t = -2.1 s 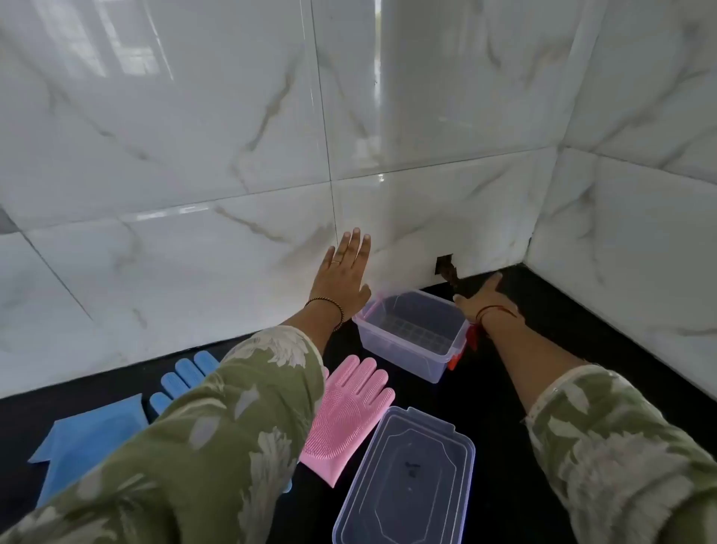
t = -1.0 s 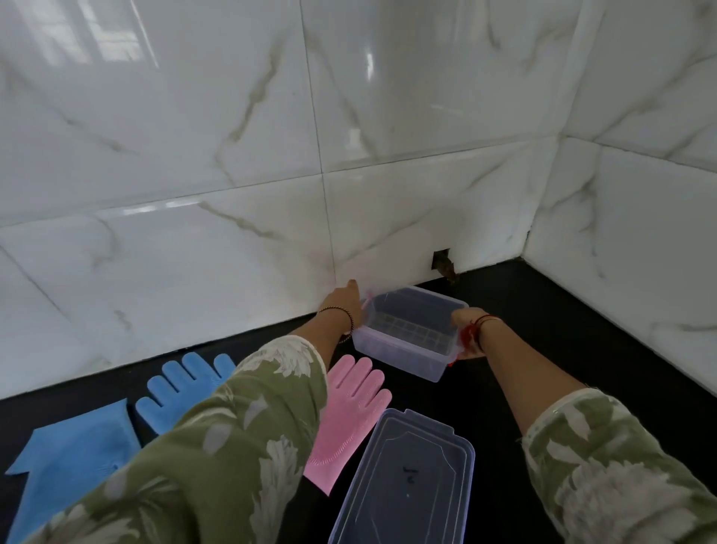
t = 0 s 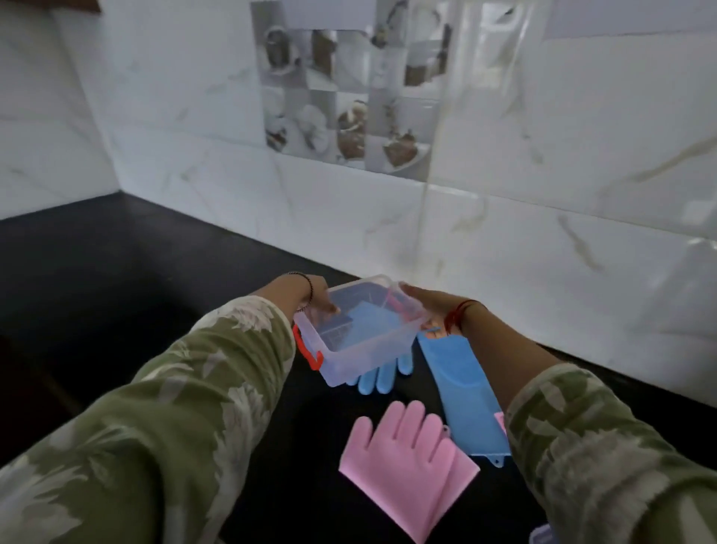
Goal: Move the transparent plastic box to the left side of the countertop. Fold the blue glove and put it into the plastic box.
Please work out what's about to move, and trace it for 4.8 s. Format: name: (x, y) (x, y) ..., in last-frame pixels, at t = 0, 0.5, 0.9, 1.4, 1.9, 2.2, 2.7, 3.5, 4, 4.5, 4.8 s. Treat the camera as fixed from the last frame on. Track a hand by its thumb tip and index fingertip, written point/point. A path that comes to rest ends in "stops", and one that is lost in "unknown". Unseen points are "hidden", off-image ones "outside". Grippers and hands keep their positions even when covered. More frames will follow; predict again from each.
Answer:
transparent plastic box with red handles: (361, 330) (311, 343) (320, 333) (360, 321) (356, 315) stops
transparent plastic lid: (540, 535) (540, 535) (540, 535) (540, 535) (540, 535) (540, 535) (540, 535) outside (501, 440) (346, 406) (298, 418)
blue silicone glove: (465, 387) (465, 387) (470, 388) (488, 402) (494, 401) stops
left hand: (338, 313)/(321, 315) (292, 326)/(273, 330) (301, 315)/(283, 319) (342, 304)/(325, 310) (401, 293)/(399, 267) (478, 341)/(484, 311) (573, 461)/(592, 432) (601, 510)/(611, 476) (496, 373)/(472, 388) (334, 345)/(319, 364) (292, 357)/(274, 381)
right hand: (399, 285)/(400, 309) (383, 356)/(409, 345) (450, 347)/(455, 350) (480, 359)/(480, 366) (527, 345)/(537, 373) (603, 419)/(603, 429) outside outside (587, 439)/(580, 445) (408, 385)/(403, 394) (356, 400)/(353, 397)

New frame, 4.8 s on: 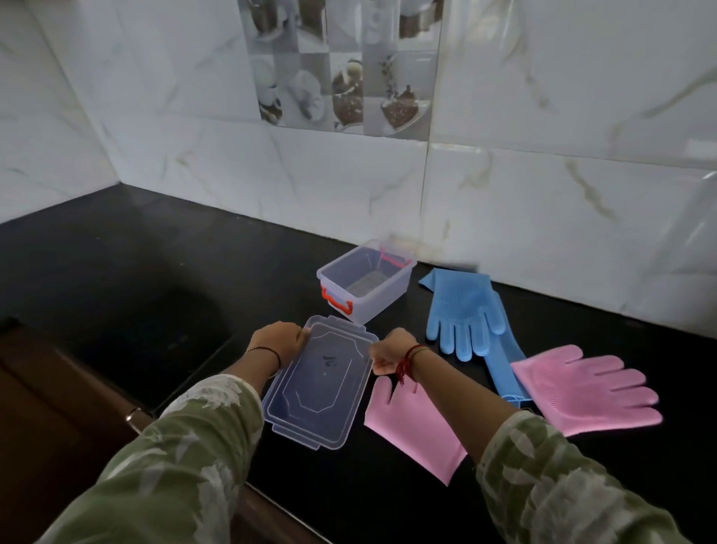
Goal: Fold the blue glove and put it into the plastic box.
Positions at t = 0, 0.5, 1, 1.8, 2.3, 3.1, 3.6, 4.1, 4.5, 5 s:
transparent plastic lid: (322, 381) (308, 386) (316, 367) stops
blue silicone glove: (462, 305) (462, 305) (462, 305) (462, 299) (478, 302) (632, 344) (569, 457) (559, 470) (552, 449) (563, 512)
blue silicone glove: (504, 353) (504, 353) (504, 353) (504, 353) (504, 353) (504, 353) (504, 353) (492, 327) (476, 319) (573, 401)
pink silicone glove: (580, 390) (580, 390) (584, 384) (660, 376) (670, 363) stops
left hand: (310, 326)/(295, 350) (299, 329)/(289, 337) (447, 344)/(441, 338) (481, 331)/(476, 304) (490, 286)/(487, 295) (571, 227)/(586, 254) (571, 359)/(555, 394) (507, 353)/(488, 313) (460, 287)/(456, 274) (604, 362)/(595, 366)
right hand: (375, 361)/(372, 358) (373, 353)/(377, 348) (540, 369)/(554, 352) (627, 363)/(643, 351) (516, 330)/(516, 340) (672, 286)/(644, 281) (623, 406)/(614, 408) (578, 391)/(589, 368) (567, 367)/(597, 346) (588, 333)/(555, 335)

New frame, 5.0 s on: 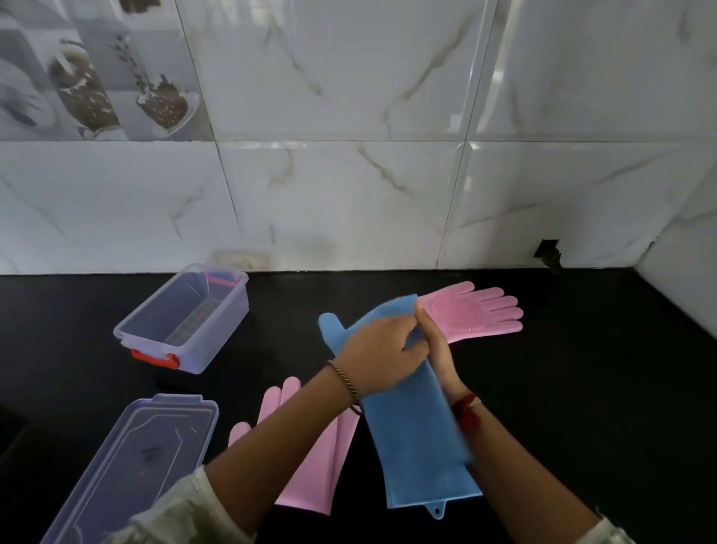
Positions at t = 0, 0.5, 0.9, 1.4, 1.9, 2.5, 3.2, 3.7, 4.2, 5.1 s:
blue silicone glove: (423, 485) (423, 485) (421, 422) (421, 419) (420, 415) (420, 418) (406, 390) (408, 380) (408, 379) (399, 357)
blue silicone glove: (406, 387) (424, 371) (420, 410) (420, 409) (421, 407) (422, 417) (408, 392) (410, 380) (406, 380) (395, 356)
left hand: (423, 334)/(420, 338) (388, 328)/(377, 326) (385, 377)/(372, 355) (381, 367)/(371, 348) (378, 380)/(360, 350) (379, 398)/(381, 371) (386, 501)/(392, 434) (385, 390)/(370, 420) (363, 405)/(383, 388) (367, 383)/(375, 372)
right hand: (408, 309)/(383, 322) (430, 324)/(404, 322) (422, 371)/(419, 362) (431, 365)/(433, 356) (440, 412)/(449, 365) (445, 433)/(447, 405) (447, 408)/(439, 412) (437, 386)/(448, 410) (457, 405)/(426, 381) (439, 370)/(426, 369)

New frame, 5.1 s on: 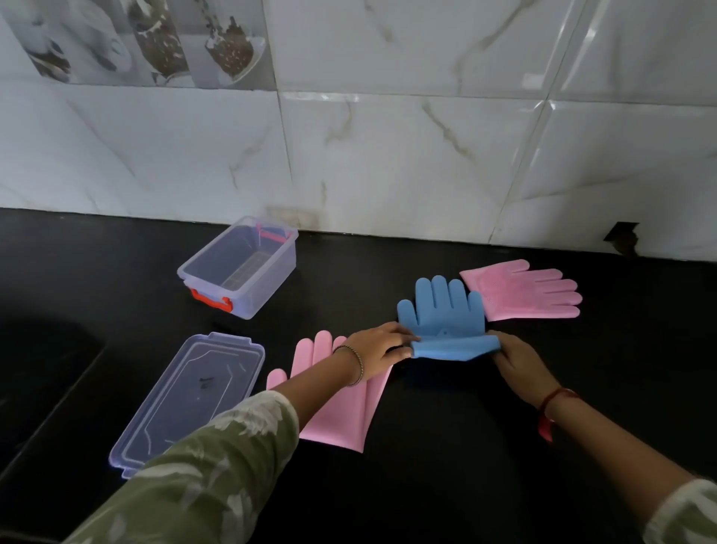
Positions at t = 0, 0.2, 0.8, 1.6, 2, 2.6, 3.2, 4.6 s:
blue silicone glove: (446, 325) (447, 317) (446, 300) (442, 302) (410, 277) (246, 223) (243, 249) (251, 272)
blue silicone glove: (445, 322) (446, 315) (446, 299) (442, 301) (409, 276) (245, 222) (242, 248) (251, 270)
left hand: (407, 348)/(415, 338) (410, 331)/(408, 333) (422, 305)/(409, 312) (415, 302)/(398, 309) (400, 269)/(396, 293) (233, 226)/(211, 204) (226, 248)/(214, 254) (260, 295)/(250, 276)
right hand: (483, 345)/(469, 342) (476, 311)/(470, 321) (482, 279)/(472, 296) (454, 304)/(458, 302) (426, 275)/(415, 260) (266, 215)/(265, 213) (266, 231)/(273, 233) (257, 276)/(261, 263)

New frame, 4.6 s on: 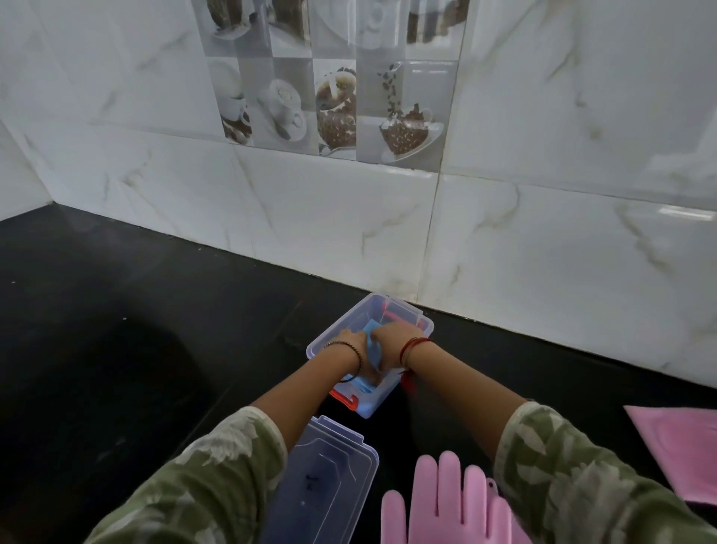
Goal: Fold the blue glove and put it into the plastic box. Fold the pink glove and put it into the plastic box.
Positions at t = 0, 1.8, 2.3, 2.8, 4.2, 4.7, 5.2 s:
pink silicone glove: (680, 446) (680, 446) (680, 446) (680, 446) (625, 434) (519, 517) (514, 529)
pink silicone glove: (448, 518) outside outside outside hidden hidden hidden
left hand: (375, 382)/(363, 353) outside/(693, 502) (524, 410)/(562, 448) (551, 485)/(530, 425) (644, 436)/(656, 433) (619, 485)/(607, 459) (557, 459)/(550, 425)
right hand: (375, 359)/(378, 342) outside (626, 534)/(613, 499) (609, 518)/(634, 481) outside outside/(599, 541) (612, 515)/(599, 481)

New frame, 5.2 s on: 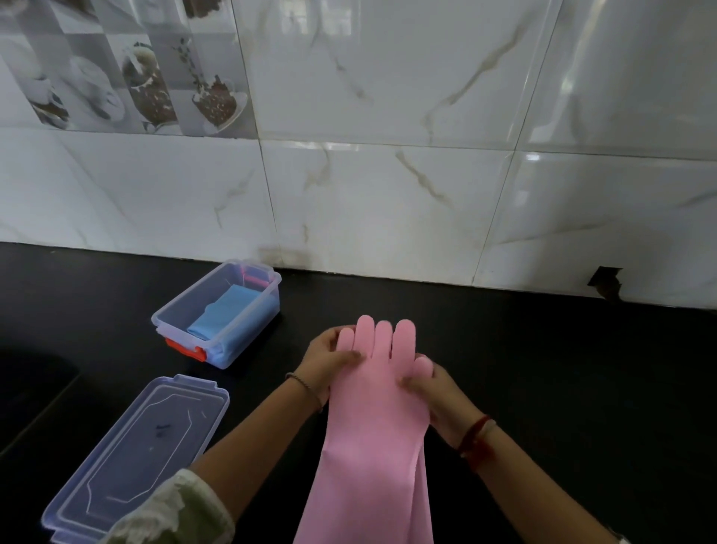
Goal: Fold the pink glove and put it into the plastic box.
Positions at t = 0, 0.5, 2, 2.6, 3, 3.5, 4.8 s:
pink silicone glove: (372, 432) (379, 425) (388, 430) (389, 431) (391, 432) (391, 429) (387, 391)
pink silicone glove: (419, 494) (378, 409) (398, 502) (389, 493) (373, 501) (390, 477) (391, 429)
left hand: (363, 354)/(359, 331) (362, 349)/(357, 332) (354, 468)/(345, 433) (366, 464)/(352, 427) (353, 481)/(345, 454) (341, 472)/(368, 451) (365, 404)/(346, 433)
right hand: (395, 382)/(393, 363) (400, 361)/(401, 345) (425, 465)/(431, 429) (423, 483)/(428, 446) (433, 469)/(420, 434) (450, 479)/(416, 454) (414, 408)/(429, 399)

